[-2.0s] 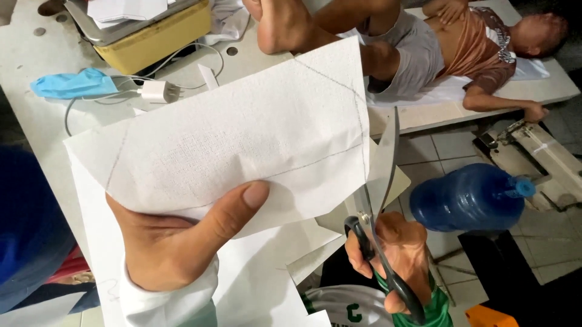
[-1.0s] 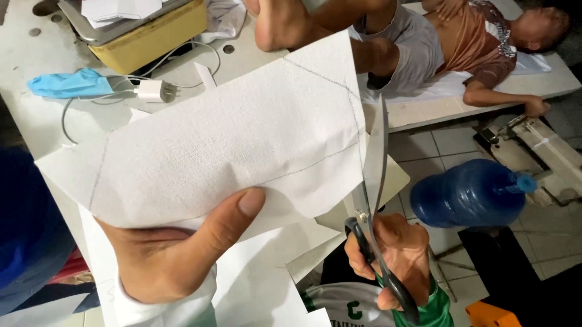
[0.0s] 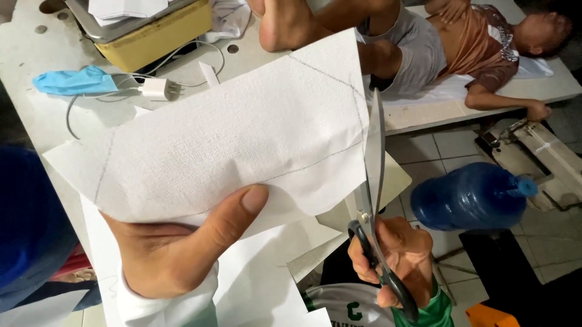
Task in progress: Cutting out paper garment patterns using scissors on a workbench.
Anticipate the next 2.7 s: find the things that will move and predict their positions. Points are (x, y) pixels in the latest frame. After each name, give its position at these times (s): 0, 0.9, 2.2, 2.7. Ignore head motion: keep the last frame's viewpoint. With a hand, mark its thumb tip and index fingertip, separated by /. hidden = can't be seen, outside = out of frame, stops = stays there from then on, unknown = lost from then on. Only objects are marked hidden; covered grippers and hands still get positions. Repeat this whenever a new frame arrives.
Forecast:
left hand: (255, 192)/(218, 140) (252, 191)/(204, 132) (251, 189)/(215, 133) (246, 191)/(213, 134)
right hand: (384, 299)/(378, 220) (377, 280)/(368, 253) (368, 285)/(371, 238) (374, 235)/(364, 271)

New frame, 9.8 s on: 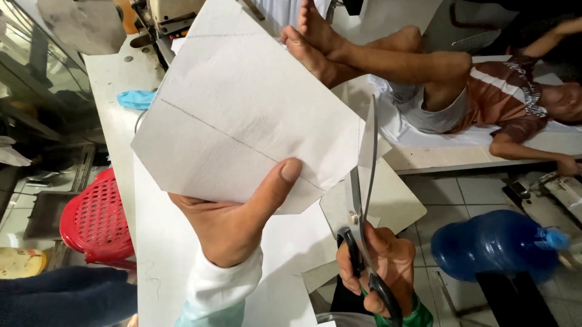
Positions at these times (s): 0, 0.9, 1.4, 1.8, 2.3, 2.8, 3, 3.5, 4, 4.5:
left hand: (294, 161)/(211, 112) (297, 162)/(212, 113) (299, 161)/(244, 121) (297, 163)/(239, 122) (297, 160)/(241, 124) (298, 160)/(249, 127) (297, 159)/(249, 127) (297, 160)/(253, 126) (297, 160)/(251, 130) (296, 161)/(256, 146)
right hand: (365, 300)/(366, 223) (371, 299)/(370, 222) (367, 299)/(367, 224) (369, 240)/(353, 252) (368, 244)/(356, 257) (372, 233)/(354, 274) (363, 270)/(357, 250) (369, 241)/(357, 276) (367, 252)/(354, 273) (373, 242)/(356, 280)

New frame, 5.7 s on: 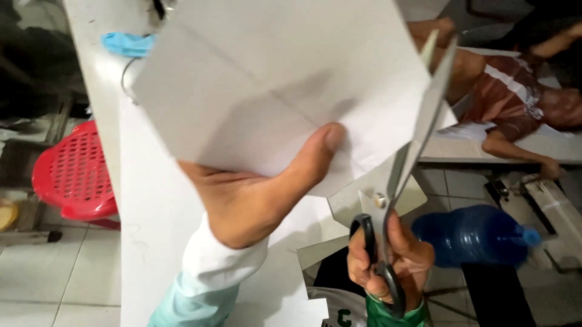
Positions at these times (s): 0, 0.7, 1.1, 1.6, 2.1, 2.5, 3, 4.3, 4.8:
white paper pattern piece with pencil lines: (286, 82) (313, 105) (327, 128) (338, 124) (340, 129) (332, 174) (284, 194) (260, 182) (272, 195)
large black-handled scissors: (382, 201) (447, 150) (474, 102) (493, 113) (442, 165) (428, 154) (372, 122) (345, 246) (347, 238)
left hand: (279, 132)/(274, 86) (297, 136)/(273, 70) (307, 144)/(304, 78) (307, 133)/(297, 100) (333, 148)/(322, 108) (316, 187)/(320, 124) (278, 209)/(277, 181) (277, 171)/(286, 164) (290, 184)/(275, 195)
right hand: (379, 244)/(365, 261) (403, 222)/(449, 163) (424, 178)/(481, 113) (431, 152)/(521, 102) (440, 140)/(430, 158) (395, 165)/(399, 172) (336, 196)/(378, 130) (362, 313)/(357, 246) (359, 305)/(356, 240)

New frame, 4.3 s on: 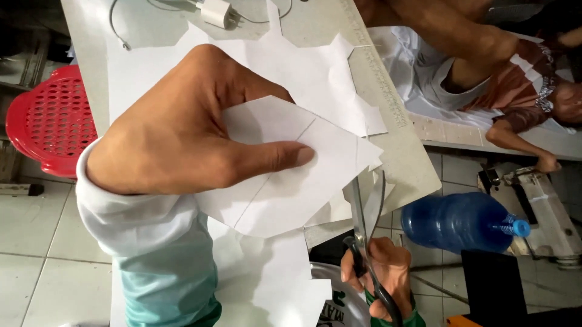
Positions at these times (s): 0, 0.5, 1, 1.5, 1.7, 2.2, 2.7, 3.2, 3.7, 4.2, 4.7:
white paper pattern piece with pencil lines: (286, 168) (296, 182) (294, 182) (300, 180) (298, 181) (300, 180) (300, 177) (301, 177) (304, 182) stops
large black-handled scissors: (361, 238) (366, 231) (363, 230) (366, 226) (365, 226) (366, 225) (366, 226) (367, 225) (368, 229) stops
left hand: (310, 156)/(321, 148) (319, 171)/(299, 182) (318, 172)/(303, 182) (320, 167)/(280, 176) (321, 168)/(276, 179) (323, 165)/(257, 173) (321, 166)/(292, 176) (322, 167)/(279, 180) (329, 177)/(278, 189) (324, 169)/(276, 180) (331, 175)/(285, 185)
right hand: (374, 311)/(375, 239) (373, 304)/(376, 234) (371, 301)/(377, 232) (372, 300)/(379, 228) (371, 300)/(378, 228) (372, 299)/(377, 226) (372, 301)/(377, 230) (372, 300)/(379, 228) (372, 301)/(381, 233) (370, 307)/(380, 238) (372, 309)/(382, 238)

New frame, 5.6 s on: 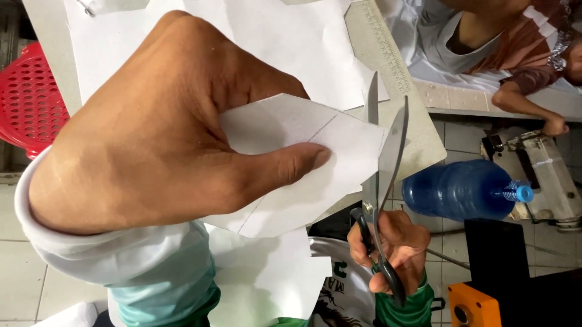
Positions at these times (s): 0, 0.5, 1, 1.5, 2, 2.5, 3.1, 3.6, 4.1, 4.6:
white paper pattern piece with pencil lines: (294, 164) (295, 163) (293, 164) (293, 160) (292, 161) (291, 163) (290, 163) (288, 163) (285, 165) outside
large black-handled scissors: (371, 208) (372, 209) (373, 209) (372, 208) (373, 208) (372, 210) (370, 210) (370, 209) (368, 208) (393, 160)
left hand: (327, 157)/(277, 171) (325, 146)/(276, 157) (321, 139)/(276, 148) (324, 136)/(279, 145) (324, 136)/(283, 144) (321, 125)/(283, 131) (317, 127)/(281, 131) (315, 125)/(284, 127) (325, 120)/(294, 121) outside
right hand: (381, 222)/(360, 251) (379, 233)/(366, 245) (384, 226)/(364, 254) (370, 260)/(368, 242) (385, 218)/(363, 255) (385, 223)/(364, 257) (382, 221)/(364, 255) (384, 222)/(363, 255) (381, 220)/(364, 251) (373, 225)/(402, 172)

